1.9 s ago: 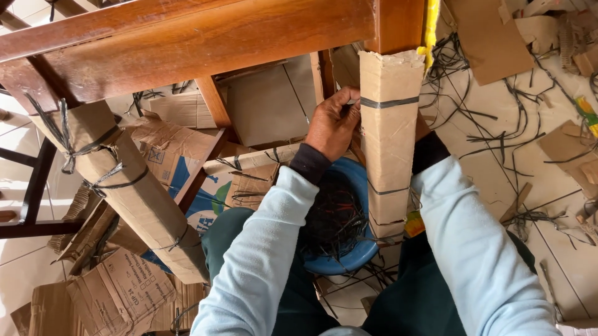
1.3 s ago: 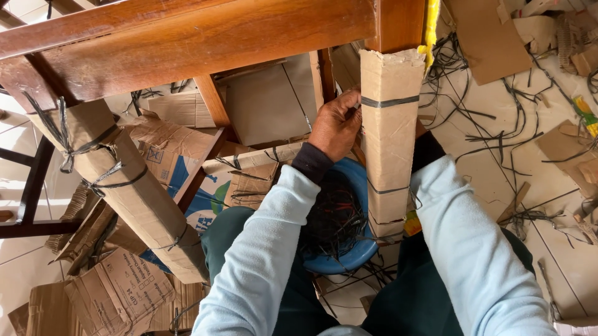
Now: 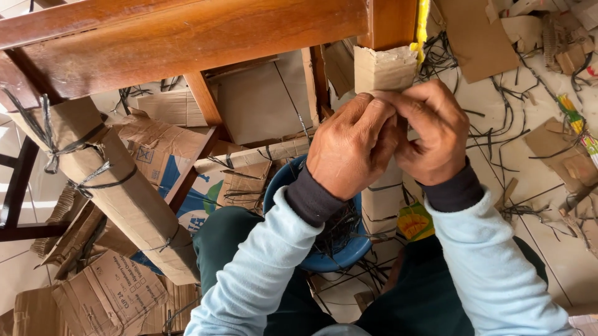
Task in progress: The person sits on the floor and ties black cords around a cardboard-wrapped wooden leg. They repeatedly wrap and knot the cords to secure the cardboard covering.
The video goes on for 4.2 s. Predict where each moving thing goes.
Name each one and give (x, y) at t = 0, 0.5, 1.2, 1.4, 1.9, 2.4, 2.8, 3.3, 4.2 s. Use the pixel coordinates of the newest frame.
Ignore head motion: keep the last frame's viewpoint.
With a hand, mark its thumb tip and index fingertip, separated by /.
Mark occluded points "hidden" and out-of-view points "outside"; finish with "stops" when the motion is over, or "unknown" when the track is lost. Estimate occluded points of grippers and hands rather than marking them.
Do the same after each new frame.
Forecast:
black plastic cord: (392, 99) (400, 106) (388, 107) (388, 105) (406, 96) (409, 100) (402, 116) (394, 98) (388, 98)
left hand: (386, 123)/(386, 122) (383, 121)/(402, 108) (392, 118)/(352, 100) (389, 113)/(359, 97) (399, 100)/(403, 93) (402, 104)/(404, 87) (395, 108)/(408, 95) (401, 103)/(401, 114) (388, 101)/(379, 96)
right hand: (395, 110)/(384, 87) (399, 105)/(386, 111) (420, 81)/(399, 105) (421, 79)/(403, 107) (428, 80)/(410, 88) (401, 113)/(400, 103) (398, 124)/(393, 106) (444, 88)/(424, 84) (421, 88)/(414, 85)

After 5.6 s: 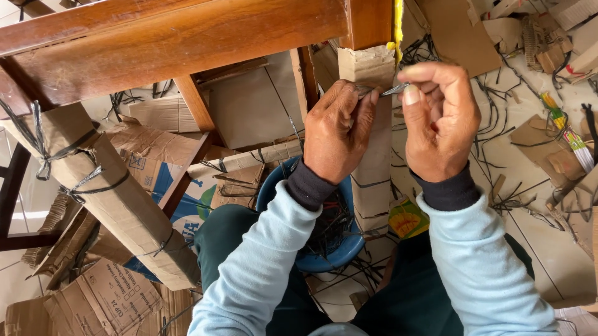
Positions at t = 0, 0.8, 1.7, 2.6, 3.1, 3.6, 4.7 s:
black plastic cord: (385, 92) (370, 90) (367, 94) (369, 111) (368, 100) stops
left hand: (375, 95)/(363, 113) (366, 87)/(368, 86) (359, 104)/(355, 68) (379, 111)/(363, 104) (367, 99)/(367, 96) (361, 113)/(357, 116) (352, 106)/(352, 113)
right hand: (412, 89)/(411, 75) (397, 94)/(382, 88) (391, 104)/(382, 97) (382, 98)/(382, 108) (379, 93)/(384, 100) (384, 90)/(386, 104) (390, 92)/(392, 101)

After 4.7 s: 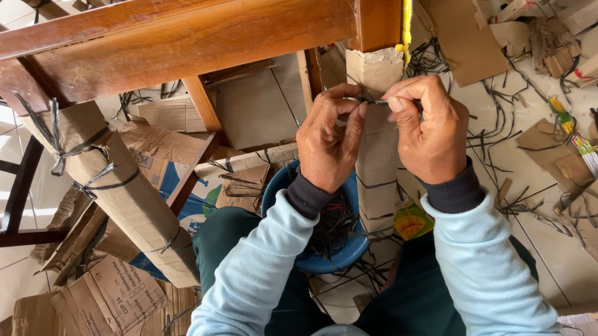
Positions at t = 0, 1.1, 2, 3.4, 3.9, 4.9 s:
left hand: (359, 107)/(359, 114) (361, 96)/(362, 107) (356, 100)/(356, 115) (370, 114)/(369, 97) (369, 112)/(373, 114) (371, 111)/(380, 86)
right hand: (398, 94)/(400, 102) (393, 91)/(384, 97) (392, 93)/(391, 108) stops

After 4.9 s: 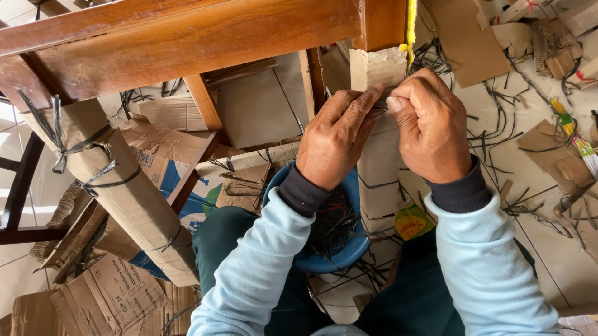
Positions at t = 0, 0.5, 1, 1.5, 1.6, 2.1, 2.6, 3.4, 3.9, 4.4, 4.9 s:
black plastic cord: (380, 107) (382, 106) (378, 99) (376, 101) (364, 103) (370, 100) (379, 100) (376, 106) (378, 100) (380, 98) (368, 85)
left hand: (374, 111)/(383, 86) (378, 107)/(381, 103) (356, 99)/(355, 110) (354, 97)/(352, 106) (350, 96)/(350, 105) (344, 86)/(353, 99) (359, 94)/(366, 105) (382, 107)/(387, 98) (378, 108)/(379, 107) (373, 94)/(377, 96) (366, 90)/(357, 81)
right hand: (395, 90)/(396, 108) (392, 91)/(394, 107) (399, 83)/(416, 108) (350, 114)/(360, 143) (364, 107)/(369, 135) (383, 88)/(385, 116) (408, 86)/(401, 115) (384, 104)/(391, 124) (387, 94)/(382, 90) (398, 86)/(391, 99) (381, 93)/(383, 87)

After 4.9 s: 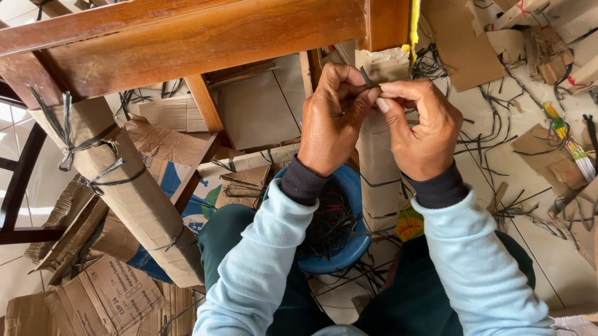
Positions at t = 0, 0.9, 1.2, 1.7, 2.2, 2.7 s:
black plastic cord: (372, 85) (370, 85) (368, 84) (374, 88) (372, 98) (373, 96)
left hand: (369, 90)/(361, 81) (366, 107)/(354, 73) (367, 105)/(361, 80) (367, 107)/(366, 84) (363, 111)/(363, 105) (369, 106)/(367, 101)
right hand: (384, 93)/(386, 87) (383, 94)/(378, 92) (384, 96)/(374, 94) (382, 96)/(375, 102) (383, 90)/(383, 101) (384, 91)/(384, 100)

